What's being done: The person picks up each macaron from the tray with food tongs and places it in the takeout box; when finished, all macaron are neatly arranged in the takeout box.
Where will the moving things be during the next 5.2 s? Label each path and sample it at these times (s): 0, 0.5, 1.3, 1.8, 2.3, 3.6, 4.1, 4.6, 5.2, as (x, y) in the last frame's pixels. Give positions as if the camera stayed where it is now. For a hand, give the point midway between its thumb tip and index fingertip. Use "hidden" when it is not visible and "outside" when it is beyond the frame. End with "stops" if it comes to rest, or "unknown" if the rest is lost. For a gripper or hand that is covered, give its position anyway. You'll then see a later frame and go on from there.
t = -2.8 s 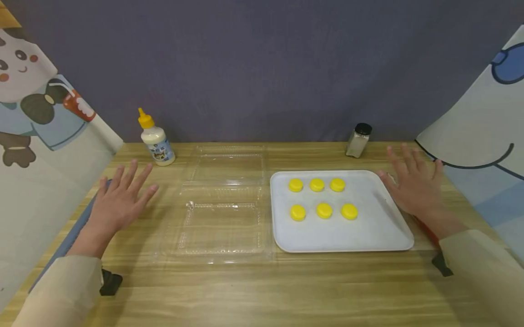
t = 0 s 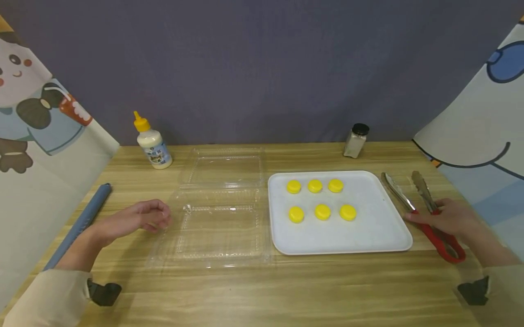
red-handled metal tongs: (427, 219) (428, 219) (428, 218) (429, 209) (431, 202) (423, 188) (412, 192) (400, 198) (396, 207)

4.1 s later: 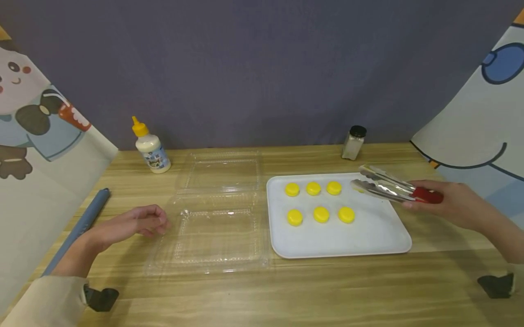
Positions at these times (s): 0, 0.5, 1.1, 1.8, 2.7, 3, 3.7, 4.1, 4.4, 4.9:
red-handled metal tongs: (408, 192) (395, 198) (391, 208) (391, 217) (390, 216) (389, 210) (356, 187) (326, 183) (300, 183) (256, 191)
yellow macaron: (346, 215) (346, 215) (346, 215) (346, 215) (346, 211) (345, 204) (313, 186) (285, 184) (261, 186) (220, 198)
right hand: (414, 195) (400, 201) (396, 211) (395, 220) (393, 221) (393, 215) (359, 193) (328, 188) (300, 188) (256, 196)

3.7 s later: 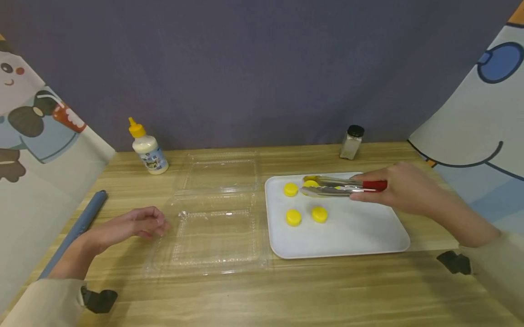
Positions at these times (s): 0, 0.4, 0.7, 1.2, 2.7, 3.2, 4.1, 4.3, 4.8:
red-handled metal tongs: (355, 187) (324, 183) (298, 183) (255, 192) (222, 210) (222, 211) (246, 191) (254, 189) (281, 186)
yellow macaron: (311, 186) (283, 184) (259, 186) (219, 199) (189, 219) stops
right hand: (358, 193) (326, 188) (299, 189) (254, 197) (219, 217) (221, 220) (244, 195) (254, 192) (281, 190)

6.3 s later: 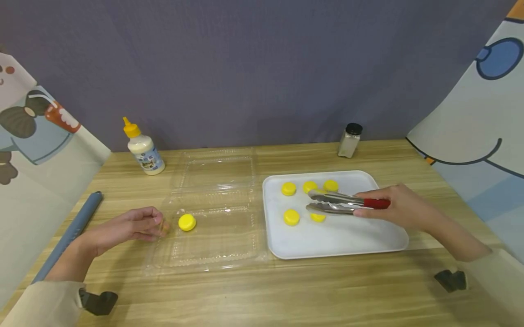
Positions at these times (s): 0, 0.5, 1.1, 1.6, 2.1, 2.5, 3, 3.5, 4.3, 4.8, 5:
red-handled metal tongs: (356, 205) (359, 212) (357, 213) (358, 209) (347, 197) (323, 191) (287, 191) (256, 199) (239, 206) stops
yellow macaron: (318, 214) (318, 214) (317, 212) (317, 207) (307, 193) (282, 191) (246, 195) (218, 205) (206, 217) (210, 219) (210, 219)
right hand: (361, 208) (363, 215) (360, 216) (361, 213) (352, 201) (325, 196) (286, 196) (253, 203) (233, 212) stops

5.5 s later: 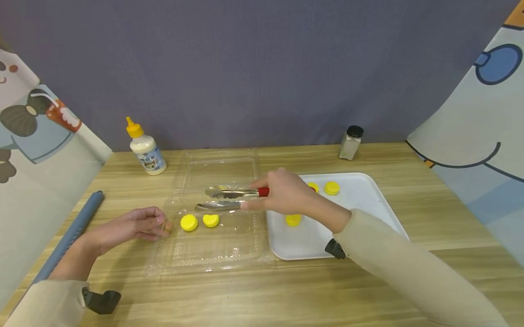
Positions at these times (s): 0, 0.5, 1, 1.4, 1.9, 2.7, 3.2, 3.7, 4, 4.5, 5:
red-handled metal tongs: (250, 197) (279, 188) (305, 193) (322, 201) (334, 212) (333, 216) (334, 213) (329, 201) (317, 196) (288, 198) (269, 202)
yellow macaron: (293, 219) (293, 219) (293, 219) (293, 219) (293, 219) (294, 217) (295, 213) (288, 200) (274, 197) (247, 201) (230, 208)
right hand: (247, 199) (278, 191) (305, 197) (323, 204) (335, 215) (334, 221) (335, 218) (330, 206) (316, 201) (286, 203) (266, 206)

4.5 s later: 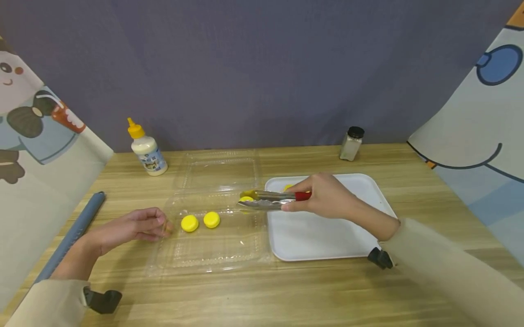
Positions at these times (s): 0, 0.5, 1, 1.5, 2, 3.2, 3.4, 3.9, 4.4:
red-handled metal tongs: (287, 199) (268, 203) (265, 203) (264, 203) (265, 202) (306, 191) (317, 191) (348, 187) (364, 187)
yellow macaron: (246, 202) (230, 208) (227, 210) (228, 212) (228, 217) stops
right hand: (286, 203) (266, 207) (259, 208) (256, 208) (258, 207) (307, 195) (319, 194) (352, 187) (367, 187)

